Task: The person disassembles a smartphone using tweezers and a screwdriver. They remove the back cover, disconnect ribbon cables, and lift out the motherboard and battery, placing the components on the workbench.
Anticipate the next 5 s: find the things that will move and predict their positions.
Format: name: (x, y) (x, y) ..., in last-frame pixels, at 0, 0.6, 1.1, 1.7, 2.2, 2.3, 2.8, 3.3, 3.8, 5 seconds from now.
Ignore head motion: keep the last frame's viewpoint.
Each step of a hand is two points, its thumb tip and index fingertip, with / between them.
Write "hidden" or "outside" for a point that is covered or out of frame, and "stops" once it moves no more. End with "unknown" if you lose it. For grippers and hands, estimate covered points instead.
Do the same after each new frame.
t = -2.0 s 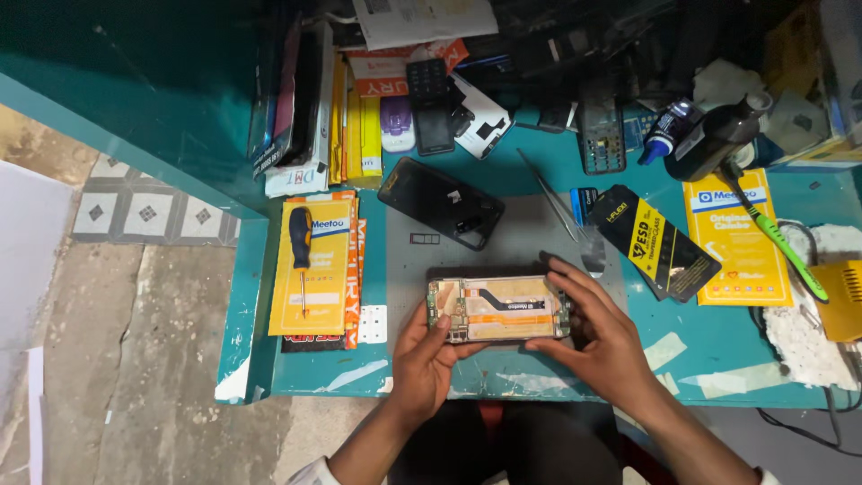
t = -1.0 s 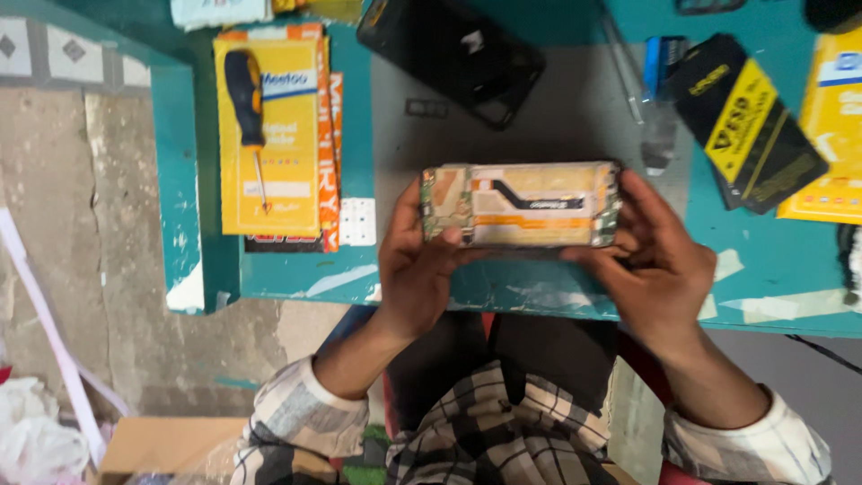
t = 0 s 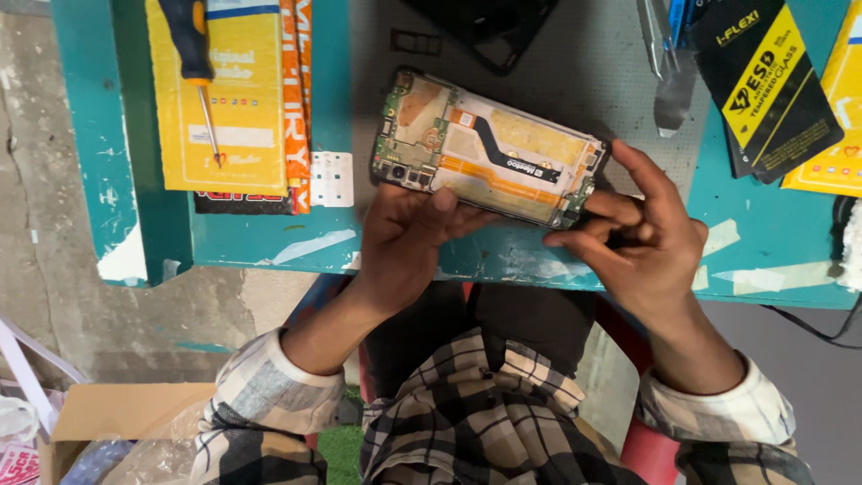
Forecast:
opened smartphone with exposed internals: (488, 150) (466, 173) (448, 179) (454, 190) (458, 188) (458, 186) (455, 185) (443, 179) (441, 167) (444, 168)
small green circuit board: (572, 202) (556, 215) (541, 194) (544, 193) (551, 193) (551, 192) (547, 193) (541, 195) stops
left hand: (438, 200)/(468, 167) (467, 212)/(474, 179) (462, 210)/(466, 180) (467, 221)/(474, 203) (473, 218)/(485, 198) (471, 215)/(481, 192) (466, 215)/(478, 192) (455, 207)/(465, 181) (447, 197)/(454, 172) (447, 198)/(460, 173)
right hand: (565, 227)/(621, 144) (546, 234)/(610, 159) (542, 246)/(552, 196) (551, 250)/(549, 205) (542, 219)/(550, 205) (542, 219)/(550, 204) (537, 220)/(544, 208) (533, 227)/(538, 216) (507, 246)/(509, 214) (499, 257)/(505, 222)

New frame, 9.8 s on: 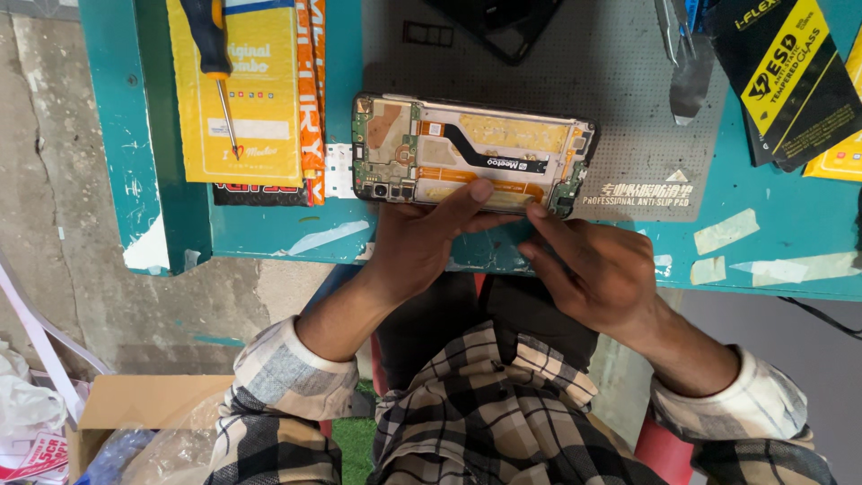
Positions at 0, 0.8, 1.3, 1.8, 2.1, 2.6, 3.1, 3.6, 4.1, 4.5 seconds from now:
right hand: (526, 251)/(536, 206) (525, 249)/(539, 203) (526, 248)/(537, 203) (529, 248)/(543, 198) (529, 246)/(544, 195) (528, 245)/(544, 195) (530, 246)/(546, 196) (546, 240)/(572, 187) (561, 219)/(599, 148) (552, 228)/(587, 159)

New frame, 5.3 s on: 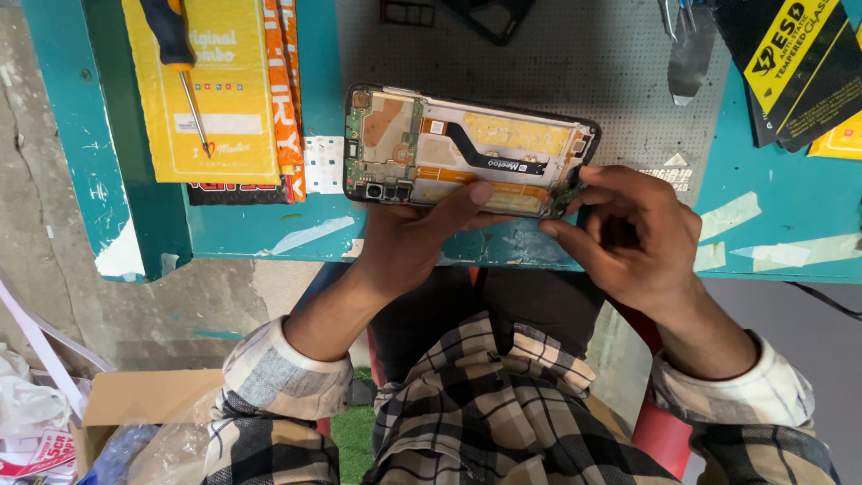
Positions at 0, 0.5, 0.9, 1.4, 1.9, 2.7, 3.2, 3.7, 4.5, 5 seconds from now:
opened smartphone with exposed internals: (470, 151) (472, 150) (451, 151) (448, 145) (453, 145) (459, 145) (459, 143) (459, 144) stops
metal tweezers: (669, 16) (669, 16) (669, 16) outside (743, 205) (602, 267) (599, 264) (586, 251) (735, 175) (670, 53)
small green circuit board: (566, 191) (565, 191) (553, 189) (549, 182) (555, 180) (559, 179) (558, 178) (559, 180) (564, 184) (565, 185)
left hand: (475, 192)/(487, 158) (476, 192)/(488, 158) (462, 188)/(464, 147) (456, 182)/(468, 135) (461, 177)/(474, 137) (466, 181)/(476, 150) (467, 183)/(480, 150) (467, 182)/(477, 146) (466, 190)/(479, 154) (470, 184)/(485, 152)
right hand: (552, 226)/(595, 169) (565, 218)/(597, 178) (591, 186)/(606, 169) outside (746, 225)/(734, 183) (585, 242)/(596, 242) (580, 235)/(590, 235) (577, 244)/(574, 230) (681, 165)/(671, 206) (637, 143)/(672, 98)

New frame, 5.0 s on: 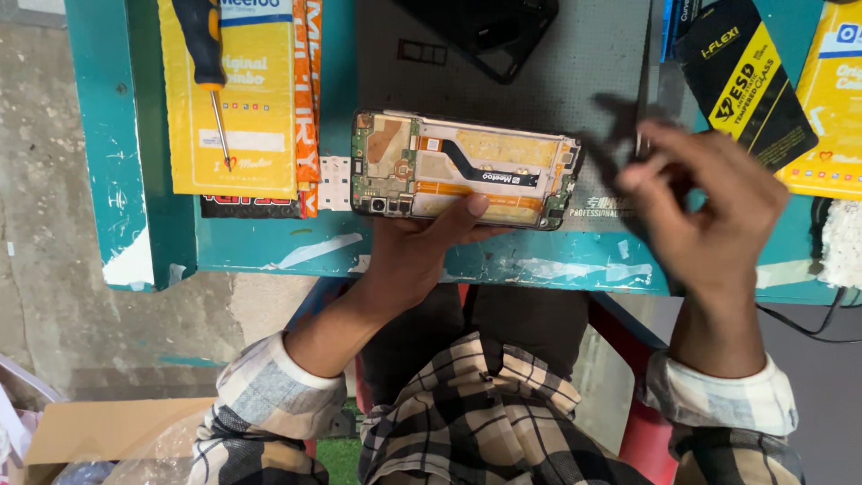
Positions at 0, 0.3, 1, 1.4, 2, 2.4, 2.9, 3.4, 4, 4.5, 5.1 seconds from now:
small green circuit board: (558, 202) (563, 202) (571, 218) (587, 209) (583, 184) hidden hidden hidden hidden hidden hidden
right hand: (619, 167)/(647, 130) (557, 244)/(582, 169) (578, 218)/(598, 201) (610, 197)/(627, 189) (592, 180)/(593, 169) (573, 242)/(578, 240) (538, 255)/(542, 235) (542, 254)/(545, 235) (546, 256)/(551, 231) (544, 257)/(555, 225) (548, 251)/(559, 216)

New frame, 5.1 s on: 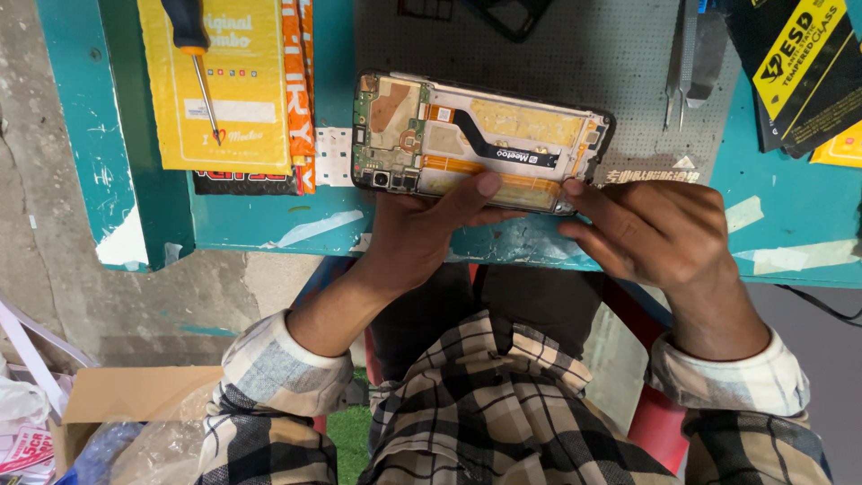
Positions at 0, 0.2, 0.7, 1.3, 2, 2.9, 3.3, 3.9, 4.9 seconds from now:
opened smartphone with exposed internals: (481, 143) (482, 142) (486, 136) (500, 133) (511, 125) (522, 122) (527, 136) (533, 155) (530, 158)
left hand: (482, 182)/(497, 154) (483, 184)/(498, 153) (492, 180)/(504, 146) (516, 207)/(526, 165) (502, 184)/(526, 150) (498, 177)/(541, 163) (502, 188)/(539, 161) (500, 180)/(517, 150) (504, 182)/(514, 158)
right hand: (562, 226)/(574, 189) (563, 231)/(573, 194) (552, 234)/(559, 208) (554, 226)/(549, 198) (564, 226)/(560, 195) (565, 231)/(557, 205) (613, 206)/(625, 176) (583, 99)/(578, 68) (580, 106)/(582, 68)

